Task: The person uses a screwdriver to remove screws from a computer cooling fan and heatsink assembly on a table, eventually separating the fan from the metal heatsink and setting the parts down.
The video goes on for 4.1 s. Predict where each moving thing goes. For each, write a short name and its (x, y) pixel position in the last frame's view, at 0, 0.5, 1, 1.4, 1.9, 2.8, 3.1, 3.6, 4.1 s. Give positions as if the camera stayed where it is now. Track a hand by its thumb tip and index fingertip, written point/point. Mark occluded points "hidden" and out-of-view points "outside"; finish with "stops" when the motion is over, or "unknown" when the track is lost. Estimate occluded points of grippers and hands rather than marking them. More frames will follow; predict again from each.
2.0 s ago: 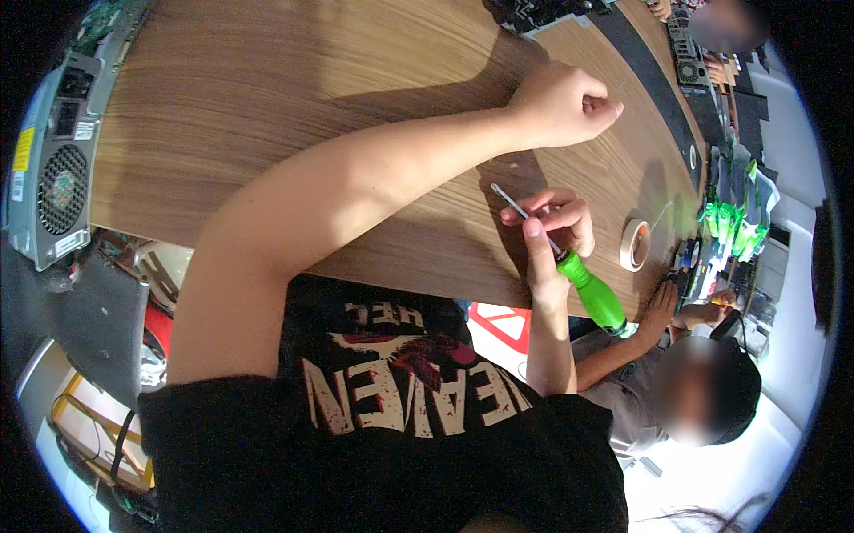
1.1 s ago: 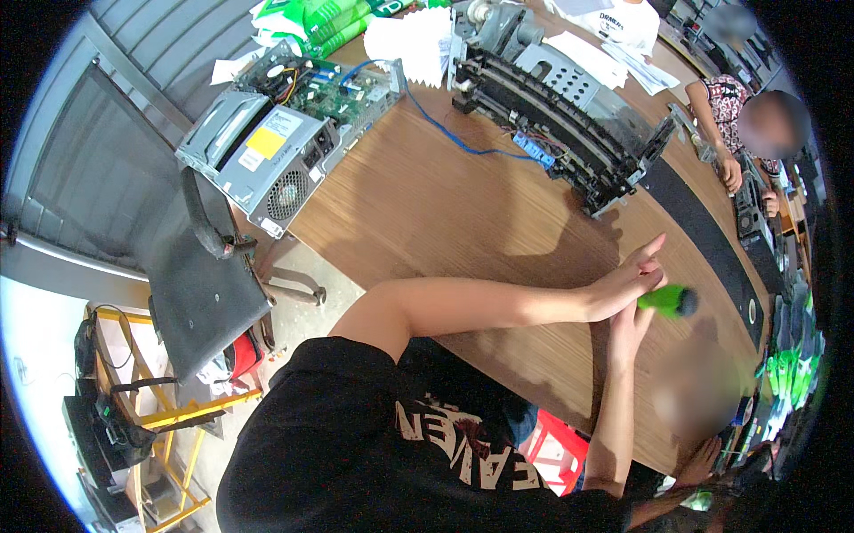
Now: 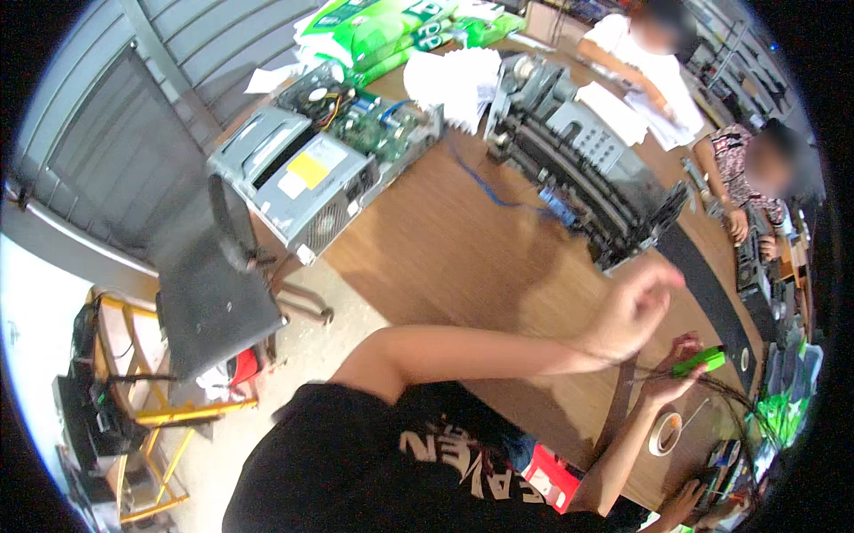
green-handled screwdriver: (690, 365) (663, 349) (660, 352) (658, 351) (657, 349) (654, 320) (642, 333) stops
cooling fan and heatsink assembly: hidden hidden hidden hidden (260, 68) (583, 369) (612, 385) (613, 324) (599, 332)
left hand: (665, 302)/(674, 285) (249, 73)/(250, 69) (266, 106)/(264, 105) (266, 95)/(262, 95) (246, 52)/(244, 51) (605, 305)/(583, 311) (637, 341)/(623, 348) (595, 269)/(595, 276) (597, 279)/(595, 287)
right hand: (706, 369)/(690, 346) (682, 343)/(655, 343) (679, 346)/(657, 346) (677, 344)/(656, 344) (670, 346)/(653, 344) (655, 303)/(640, 309) (636, 332)/(623, 316) (646, 321)/(626, 317) (648, 325)/(623, 319)

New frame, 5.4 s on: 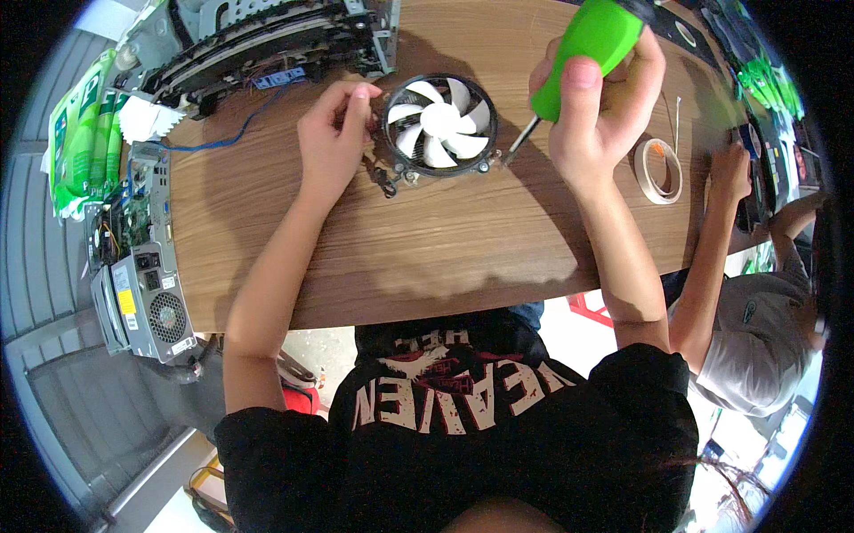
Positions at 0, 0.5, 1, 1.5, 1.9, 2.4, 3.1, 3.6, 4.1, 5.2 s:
green-handled screwdriver: (567, 77) (566, 88) (565, 101) (446, 116) (564, 72) (601, 91) (598, 130) (574, 117) (574, 151) (567, 113)
cooling fan and heatsink assembly: (439, 124) (439, 124) (439, 126) (451, 152) (453, 131) (462, 132) (461, 146) (471, 138) (476, 136) (481, 133)
left hand: (364, 91)/(375, 94) (374, 97)/(380, 86) (411, 125)/(407, 84) (426, 136)/(410, 90) (412, 124)/(403, 67) (463, 190)/(485, 88) (460, 200)/(484, 113) (466, 179)/(485, 90) stops
right hand: (566, 64)/(610, 4) (547, 113)/(610, 23) (577, 107)/(623, 42) (446, 148)/(434, 81) (651, 31)/outside (696, 78)/(629, 16) (752, 137)/(578, 113) (693, 114)/(578, 55) (722, 114)/(680, 152) (716, 96)/(636, 40)

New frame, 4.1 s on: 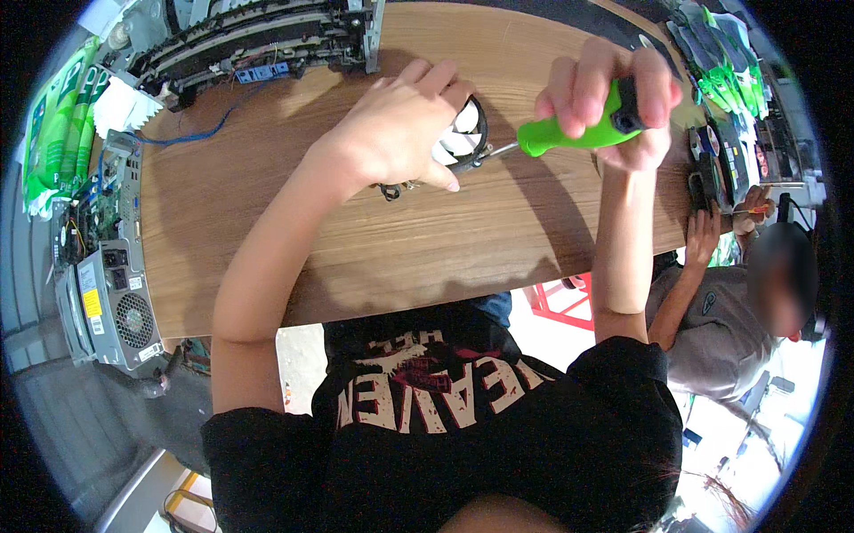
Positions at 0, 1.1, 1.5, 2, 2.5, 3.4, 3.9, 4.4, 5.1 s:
green-handled screwdriver: (558, 133) (552, 102) (574, 116) (538, 127) (551, 118) (525, 133) (563, 106) (540, 121) (551, 81)
cooling fan and heatsink assembly: (454, 133) (459, 130) (466, 134) (465, 137) (464, 132) (465, 132) (466, 134) (471, 133) (418, 103)
left hand: (446, 174)/(466, 94) (449, 171)/(461, 92) (458, 165)/(461, 91) (449, 165)/(463, 89) (451, 165)/(482, 86) (456, 172)/(481, 86) (448, 170)/(467, 92) (452, 168)/(478, 88) (514, 140)/(494, 139)
right hand: (684, 101)/(649, 132) (679, 86)/(615, 43) (684, 85)/(657, 73) (706, 119)/(659, 132) (707, 102)/(632, 89) (702, 113)/(665, 125) (697, 83)/(617, 53) (723, 133)/(652, 79) (660, 68)/(576, 23)

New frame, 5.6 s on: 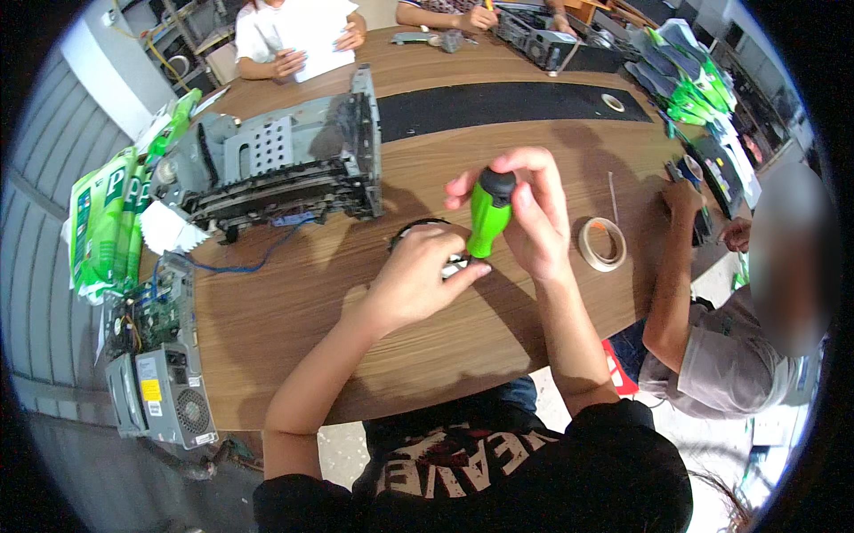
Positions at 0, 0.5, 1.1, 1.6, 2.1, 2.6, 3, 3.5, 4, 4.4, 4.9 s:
green-handled screwdriver: (487, 224) (486, 228) (488, 230) (467, 232) (494, 234) (474, 226) (502, 216) (513, 232) (526, 230) (529, 234) (522, 231)
cooling fan and heatsink assembly: (427, 243) (442, 245) (424, 243) (421, 251) (420, 246) (438, 254) (452, 261) (436, 262) (432, 265) (442, 268) (442, 266)
left hand: (482, 266)/(465, 258) (482, 275)/(473, 264) (484, 276)/(473, 267) (473, 279)/(463, 265) (476, 278)/(468, 264) (450, 259)/(443, 211) (474, 271)/(468, 255) (450, 240)/(443, 218) (440, 235)/(439, 221) (454, 251)/(452, 240) (451, 247)/(448, 237)
right hand: (527, 190)/(495, 157) (498, 225)/(501, 166) (496, 231)/(500, 172) (491, 217)/(482, 178) (509, 257)/(515, 168) (431, 240)/(471, 173) (487, 231)/(482, 173) (548, 219)/(540, 156) (584, 212)/(563, 139) (590, 220)/(572, 150) (582, 212)/(565, 148)

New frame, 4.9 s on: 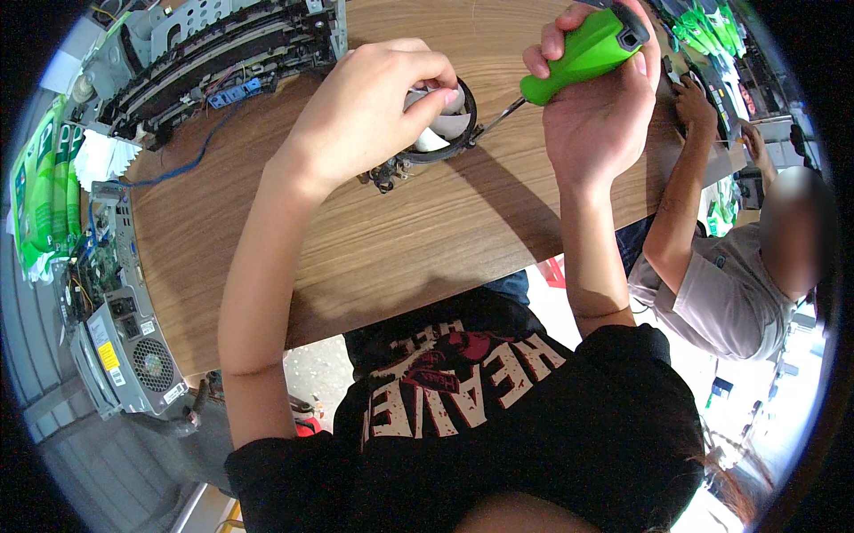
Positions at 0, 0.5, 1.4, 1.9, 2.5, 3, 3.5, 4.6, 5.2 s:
green-handled screwdriver: (562, 71) (598, 72) (635, 92) (612, 107) (612, 130) (639, 120) (557, 53) (566, 72) (561, 78)
cooling fan and heatsink assembly: (434, 120) (436, 115) (428, 110) (431, 109) (425, 110) (422, 111) (427, 124) (428, 138) (430, 136)
left hand: (447, 95)/(440, 85) (447, 93)/(443, 85) (418, 82)/(420, 75) (425, 87)/(427, 78) (417, 86)/(417, 79) (428, 107)/(404, 59) (421, 177)/(438, 70) (410, 188)/(443, 85) (420, 187)/(435, 90)
right hand: (658, 57)/outside (668, 71)/(647, 17) (689, 102)/(675, 64) (628, 78)/(610, 69) (622, 114)/(624, 121) (655, 104)/(658, 105) (613, 7)/(604, 1) (594, 49)/(593, 0) (599, 47)/(615, 9)

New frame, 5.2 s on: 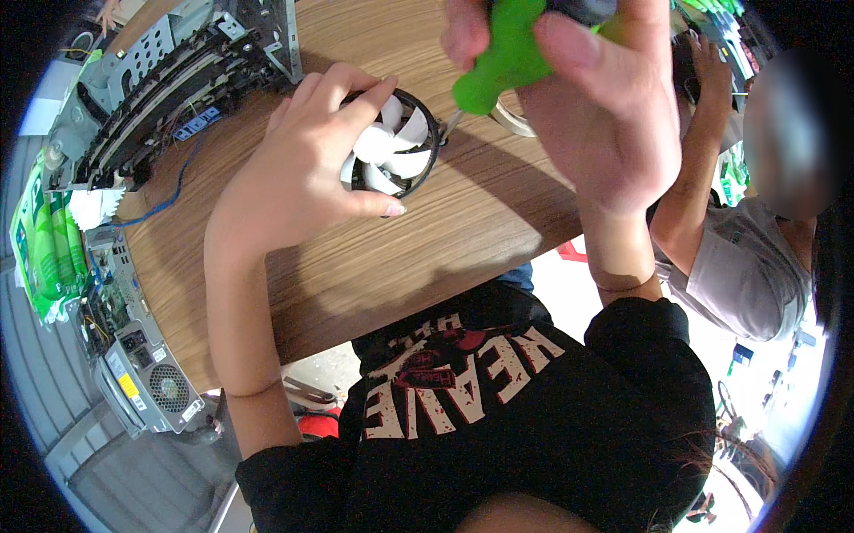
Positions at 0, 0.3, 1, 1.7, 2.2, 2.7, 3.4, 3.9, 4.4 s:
green-handled screwdriver: (496, 69) (505, 58) (512, 48) (466, 62) (488, 33) (498, 41) (508, 63) (637, 67) (603, 65)
right hand: (542, 15)/outside (616, 59)/outside outside outside outside outside outside (684, 18)/(677, 25) (655, 32)/(644, 32)

